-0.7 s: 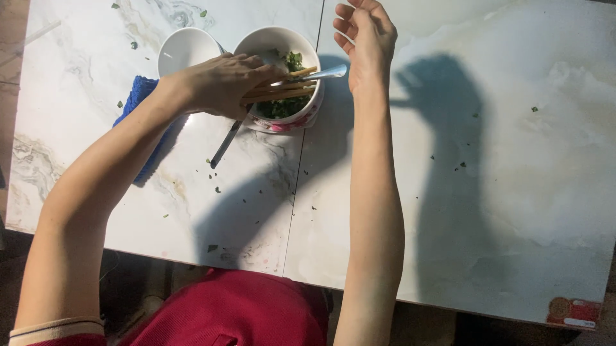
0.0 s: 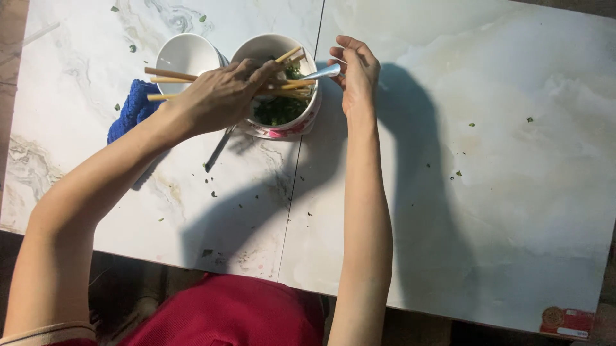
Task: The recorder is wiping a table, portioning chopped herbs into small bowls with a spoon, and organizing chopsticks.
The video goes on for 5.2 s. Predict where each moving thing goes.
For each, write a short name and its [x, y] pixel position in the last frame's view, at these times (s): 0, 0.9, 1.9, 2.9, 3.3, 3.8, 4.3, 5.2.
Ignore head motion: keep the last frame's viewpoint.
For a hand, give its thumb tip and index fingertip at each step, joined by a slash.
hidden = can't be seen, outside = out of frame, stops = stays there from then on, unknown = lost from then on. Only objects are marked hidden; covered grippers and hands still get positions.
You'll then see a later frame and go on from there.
bunch of wooden chopsticks: [236, 86] [240, 91] [215, 60] [232, 65] [232, 49] [219, 57] [195, 62] [214, 82]
long metal ladle: [224, 140] [211, 139] [258, 147] [277, 146] stops
left hand: [248, 94]/[275, 58] [267, 98]/[280, 81] [254, 87]/[278, 65] [261, 77]/[266, 68] [256, 79]/[265, 69] [246, 70]/[241, 54] [228, 66]/[235, 51] [248, 96]/[270, 61]
right hand: [346, 49]/[339, 41] [334, 66]/[323, 59] [341, 78]/[334, 71] [322, 35]/[317, 21] [277, 84]/[282, 90] [279, 78]/[281, 72] [288, 80]/[288, 46] [285, 60]/[288, 33]

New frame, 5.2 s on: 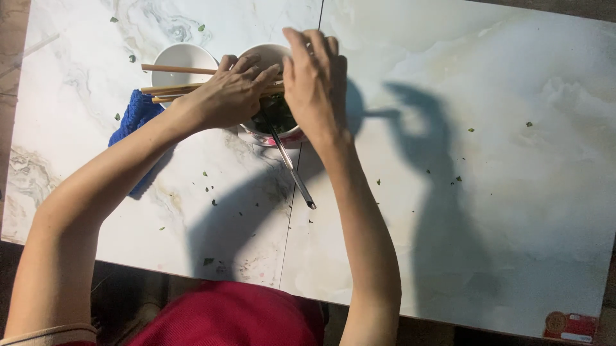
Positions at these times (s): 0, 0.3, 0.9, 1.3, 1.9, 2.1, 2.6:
bunch of wooden chopsticks: [219, 86] [229, 90] [229, 90] [229, 90] [232, 106] [238, 118] [248, 138]
large floral bowl stack with herbs: [274, 94] [274, 94] [274, 94] [273, 96] [276, 107] [281, 119] [290, 137]
stack of small white bowls: [185, 77] [185, 77] [185, 77] [185, 84] [192, 92] [203, 97] [218, 117]
long metal ladle: [284, 156] [284, 156] [284, 156] [284, 156] [276, 169] [283, 176] [296, 190]
metal spoon: [322, 68] [322, 68] [322, 68] [322, 68] [312, 106] [319, 113] [333, 127]
left hand: [252, 100]/[274, 65] [233, 68]/[248, 35] [134, 7]/[190, 17] [148, 19]/[213, 60] [176, 37]/[219, 72] [189, 48]/[227, 79] [208, 78]/[237, 101]
right hand: [290, 64]/[293, 37] [388, 34]/[386, 18] [329, 73]/[327, 51] [318, 63]/[310, 55] [318, 89]/[306, 80] [319, 97]/[307, 90] [316, 125]/[308, 113]

